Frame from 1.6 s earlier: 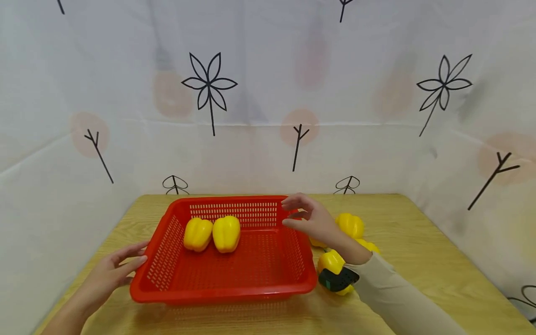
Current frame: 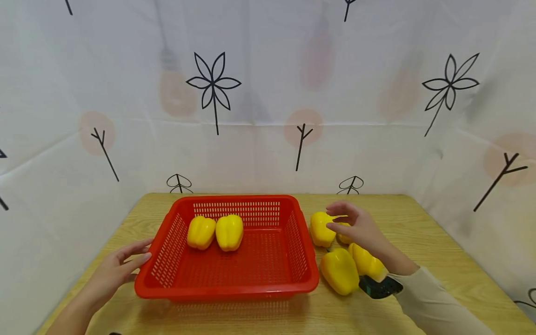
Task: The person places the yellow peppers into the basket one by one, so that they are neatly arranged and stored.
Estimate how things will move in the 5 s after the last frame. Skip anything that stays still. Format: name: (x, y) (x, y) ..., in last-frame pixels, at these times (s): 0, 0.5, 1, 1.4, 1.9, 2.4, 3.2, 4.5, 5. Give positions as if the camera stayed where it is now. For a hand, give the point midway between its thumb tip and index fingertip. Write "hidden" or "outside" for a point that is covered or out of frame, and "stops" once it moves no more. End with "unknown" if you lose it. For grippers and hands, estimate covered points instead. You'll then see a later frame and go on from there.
yellow bell pepper: (368, 262) (368, 262) (368, 262) (368, 262) (368, 262) (367, 260) (368, 261) (377, 246) (369, 239)
right hand: (335, 218) (348, 224) (357, 233) (360, 239) (362, 246) (363, 249) (364, 249) (373, 231) (365, 223)

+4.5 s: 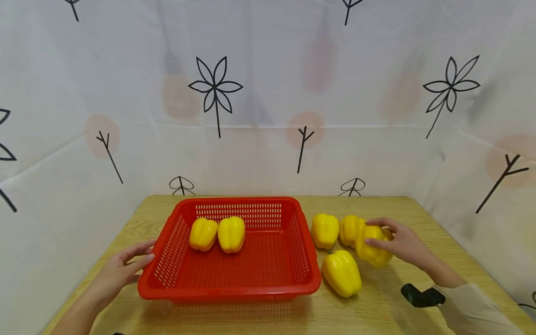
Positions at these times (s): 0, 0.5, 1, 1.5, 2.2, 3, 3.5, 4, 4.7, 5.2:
yellow bell pepper: (374, 246) (367, 238) (353, 231) (331, 223) (304, 215) (275, 217) (259, 221) (257, 227) (261, 232) (257, 232)
right hand: (375, 233) (366, 225) (353, 219) (333, 212) (303, 206) (273, 209) (256, 215) (252, 221) (257, 231) (256, 226)

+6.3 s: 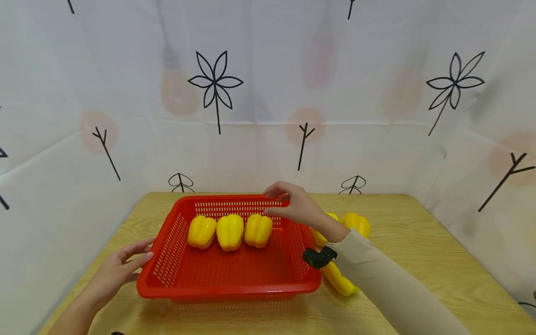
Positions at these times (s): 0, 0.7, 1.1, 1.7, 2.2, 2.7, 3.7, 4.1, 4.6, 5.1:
large yellow bell pepper: (338, 276) (338, 276) (338, 276) (338, 276) (338, 276) (342, 272) (343, 258) (347, 247) (342, 236) (329, 229)
right hand: (271, 205) (294, 219) (308, 225) (327, 240) (336, 251) (343, 260) (350, 246) (355, 235) (349, 223) (337, 217)

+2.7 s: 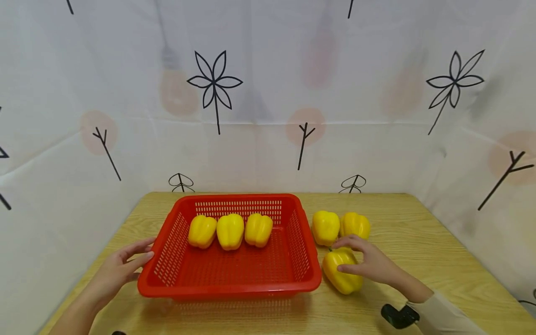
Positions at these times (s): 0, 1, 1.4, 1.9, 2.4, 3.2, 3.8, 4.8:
large yellow bell pepper: (342, 271) (342, 257) (346, 247) (341, 236) (328, 229) (295, 224) (272, 217) (228, 226)
right hand: (342, 259) (350, 246) (355, 234) (348, 222) (337, 216) (302, 211) (279, 204) (234, 215)

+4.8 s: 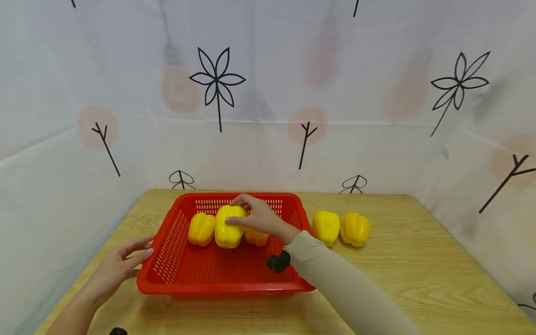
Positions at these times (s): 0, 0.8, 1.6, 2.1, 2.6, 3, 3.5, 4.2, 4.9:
large yellow bell pepper: (229, 226) (192, 259) stops
right hand: (235, 215) (208, 247) (223, 218) (247, 209) (276, 209) (298, 209) (316, 211) (340, 214) (353, 226)

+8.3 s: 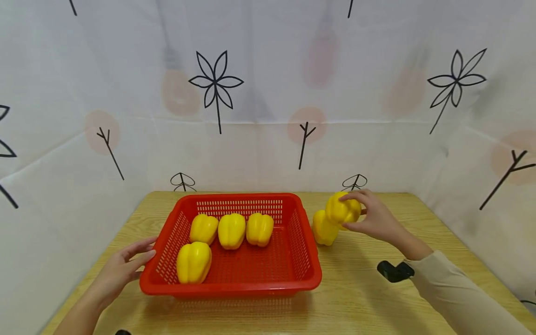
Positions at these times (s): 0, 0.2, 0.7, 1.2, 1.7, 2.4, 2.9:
yellow bell pepper: (343, 209) (339, 208) (324, 209) (304, 211) (284, 216) (261, 225) (245, 233)
right hand: (350, 214) (346, 214) (331, 214) (311, 216) (289, 221) (265, 229) (247, 237)

